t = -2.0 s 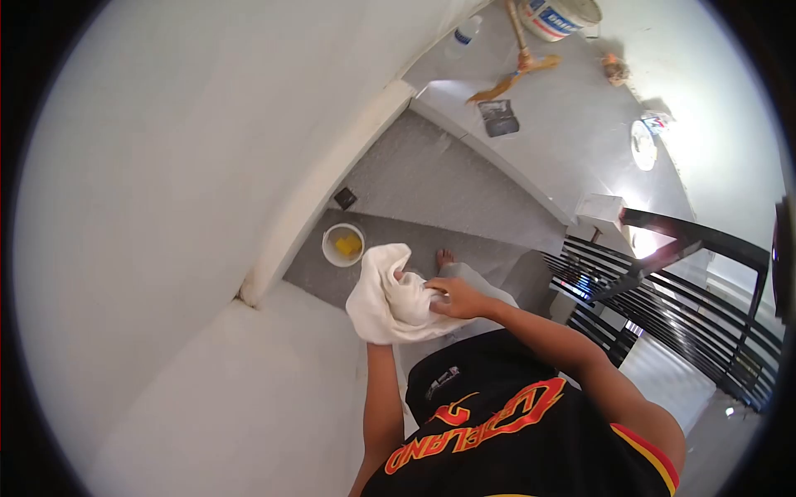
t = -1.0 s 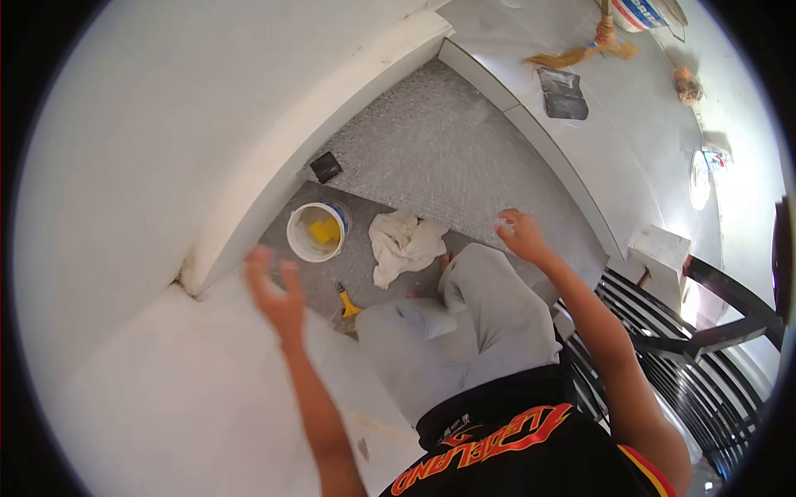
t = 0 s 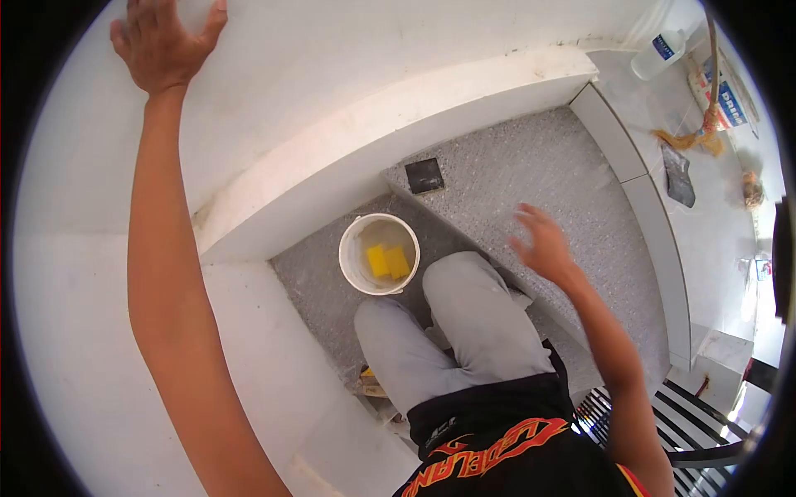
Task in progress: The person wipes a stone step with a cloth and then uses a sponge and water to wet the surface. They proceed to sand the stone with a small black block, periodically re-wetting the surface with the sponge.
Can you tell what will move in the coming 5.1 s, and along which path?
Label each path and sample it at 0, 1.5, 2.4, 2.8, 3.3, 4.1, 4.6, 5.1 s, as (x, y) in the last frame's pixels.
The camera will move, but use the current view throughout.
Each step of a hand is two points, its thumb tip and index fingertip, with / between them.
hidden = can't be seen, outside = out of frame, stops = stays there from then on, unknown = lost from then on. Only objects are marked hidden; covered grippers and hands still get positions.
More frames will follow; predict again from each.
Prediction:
small white plastic bucket: (379, 253) (378, 250) (380, 228) stops
small black sanding block: (424, 175) hidden (368, 230) (534, 166) (573, 159) (587, 178) (599, 194) (599, 193)
left hand: outside (365, 279)/(352, 268) (381, 260)/(376, 254) (365, 292)/(345, 278) (378, 301)/(363, 292) stops
right hand: (514, 239)/(519, 215) (386, 256)/(385, 254) (377, 236)/(374, 233) (532, 171)/(525, 157) (552, 163)/(575, 149) (560, 188)/(579, 168) (577, 198)/(601, 178) (579, 195)/(604, 175)

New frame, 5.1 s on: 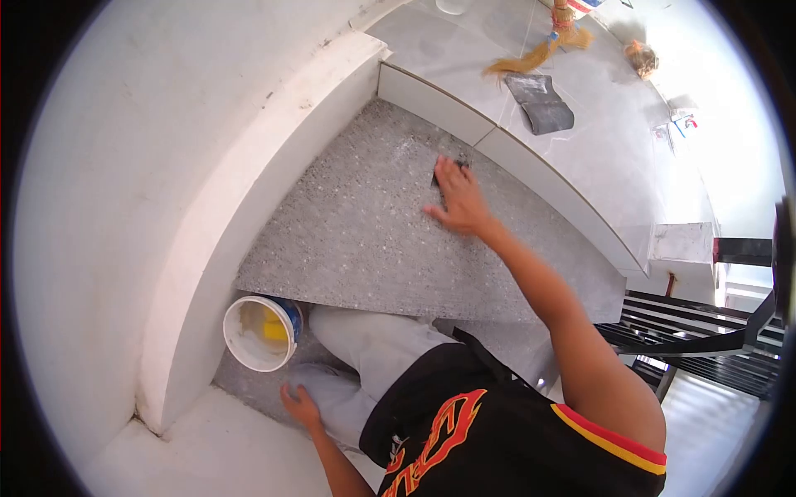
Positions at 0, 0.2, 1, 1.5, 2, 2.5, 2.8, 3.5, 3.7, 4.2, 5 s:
small black sanding block: (449, 174) (453, 173) (444, 144) (437, 145) (441, 147) (433, 148) (437, 146) (429, 143) (422, 140) (428, 151) (426, 168)
left hand: (299, 383)/(286, 381) (299, 383)/(285, 380) (299, 383)/(283, 380) (299, 383)/(283, 380) (299, 382)/(283, 380) (361, 289)/(355, 286) (459, 150)/(456, 145) (444, 136)/(442, 129) (443, 137)/(440, 125) (431, 141)/(434, 123) (437, 162)/(446, 147)
right hand: (423, 194)/(445, 152) (426, 194)/(450, 152) (411, 172)/(433, 134) (409, 166)/(431, 132) (411, 158)/(432, 128) (497, 207)/(506, 182) (513, 210)/(524, 188) (514, 210)/(524, 189) unknown

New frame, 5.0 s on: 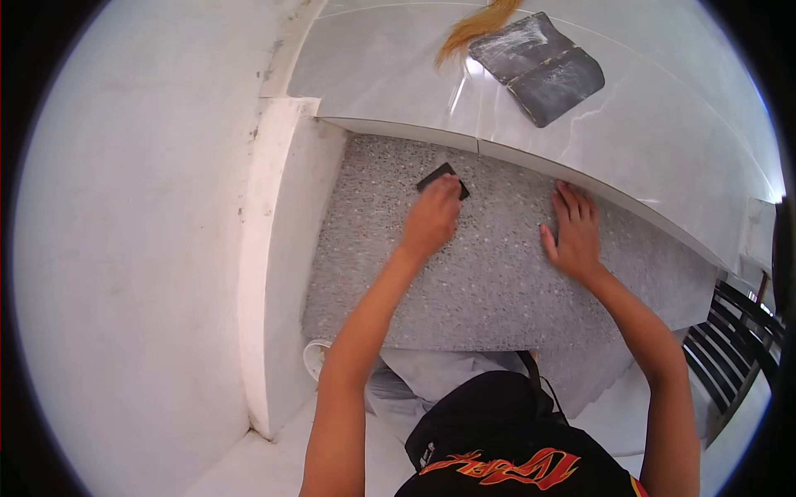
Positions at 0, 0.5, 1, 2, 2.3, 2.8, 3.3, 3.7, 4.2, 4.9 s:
small black sanding block: (443, 183) (452, 187) (448, 165) (446, 171) (452, 177) (452, 162) (457, 165) (459, 162) (462, 189) (440, 176)
left hand: (437, 190)/(440, 170) (445, 192)/(445, 185) (473, 190)/(470, 173) (378, 395)/(367, 400) (379, 394)/(368, 400) (379, 390)/(365, 401) stops
right hand: (548, 225)/(558, 192) (549, 225)/(558, 193) (548, 226)/(558, 193) (420, 231)/(419, 184) (423, 230)/(428, 186) (411, 228)/(429, 174) (412, 223)/(426, 172) (410, 222)/(426, 171) (422, 235)/(434, 184) (400, 238)/(408, 189)

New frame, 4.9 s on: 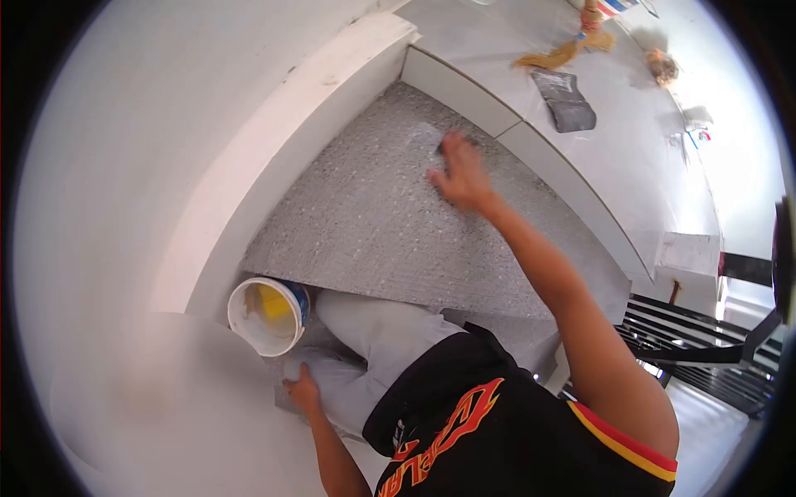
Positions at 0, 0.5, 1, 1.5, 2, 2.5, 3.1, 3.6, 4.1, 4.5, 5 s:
small white plastic bucket: (267, 316) (267, 316) (267, 316) (267, 316) (267, 316) (267, 316) (267, 316) (267, 316) (267, 316) (266, 317) (263, 332)
small black sanding block: (453, 147) (401, 118) (339, 183) (339, 161) (296, 241) (302, 253) (279, 255) (265, 261) (262, 258) (265, 243) (251, 257)
left hand: (304, 359)/(282, 377) (303, 362)/(282, 379) (303, 359)/(280, 376) (302, 364)/(279, 380) (300, 365)/(279, 380) (300, 366)/(279, 381) (298, 365)/(278, 380) (297, 369)/(278, 383) (280, 364)/(262, 371) (259, 347)/(246, 344) (282, 368)/(269, 367)
right hand: (422, 174)/(442, 138) (373, 146)/(389, 106) (332, 193)/(344, 146) (299, 221)/(308, 175) (296, 284)/(280, 242) (311, 290)/(285, 257) (301, 289)/(270, 261) (286, 290)/(249, 276) (261, 278)/(246, 261) (257, 269)/(246, 251) (247, 297)/(240, 264)

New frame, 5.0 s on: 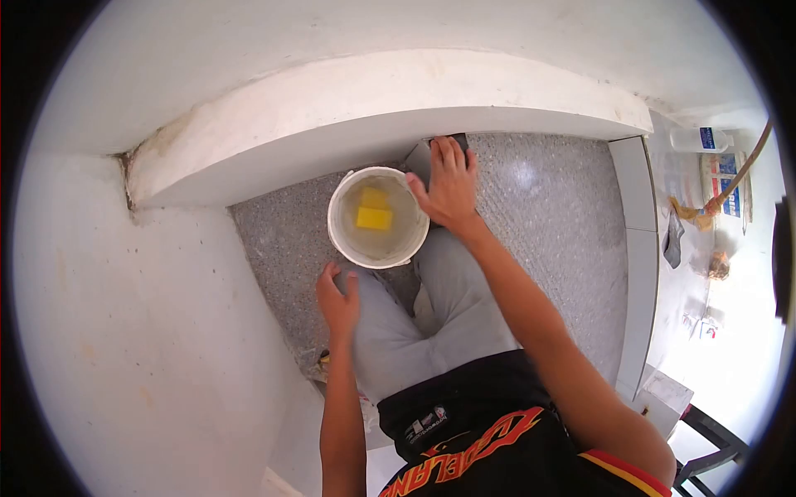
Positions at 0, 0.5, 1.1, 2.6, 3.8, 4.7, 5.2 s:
small black sanding block: (449, 145) (464, 147) (545, 220) stops
yellow sponge: (374, 219) (374, 219) (374, 219) (511, 170) (588, 151) (524, 140) (506, 140)
left hand: (349, 270)/(327, 258) (352, 270)/(330, 256) (351, 270)/(330, 256) (516, 243)/(511, 216) (354, 295)/(327, 283) stops
right hand: (414, 172)/(438, 140) (426, 165)/(448, 138) (405, 221)/(397, 202) (526, 181)/(522, 158) (577, 144)/(592, 146) (536, 143)/(549, 138) (503, 146)/(521, 139)

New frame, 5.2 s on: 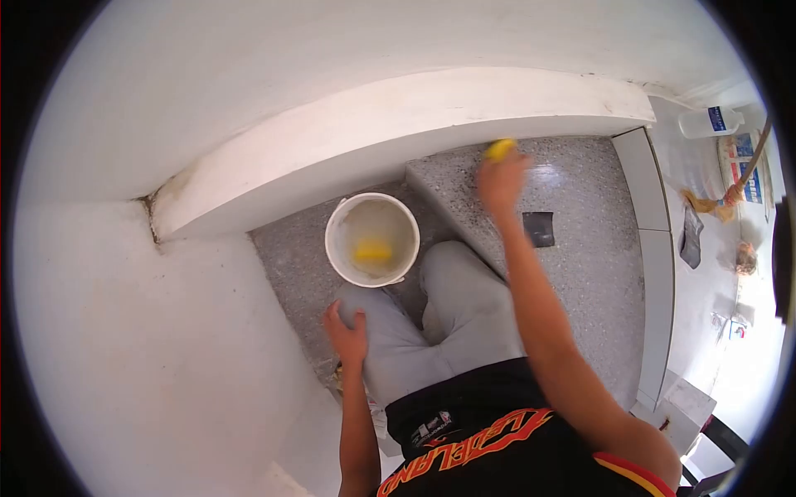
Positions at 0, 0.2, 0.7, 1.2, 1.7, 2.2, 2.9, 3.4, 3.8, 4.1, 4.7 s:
small black sanding block: (537, 229) (537, 229) (537, 229) (537, 229) (537, 229) (537, 229) (573, 239) (609, 211) (616, 206) (612, 201) (601, 199)
yellow sponge: (500, 150) (369, 190) (477, 154) (545, 166) (519, 163) (498, 168) (369, 229) stops
right hand: (491, 159)/(510, 148) (379, 203)/(378, 180) (470, 174)/(461, 154) (560, 177)/(556, 165) (533, 184)/(533, 172) (502, 186)/(512, 168) (524, 250)/(539, 220) (576, 204)/(594, 184) (583, 213)/(597, 188) (581, 207)/(597, 186) (548, 220)/(569, 189)

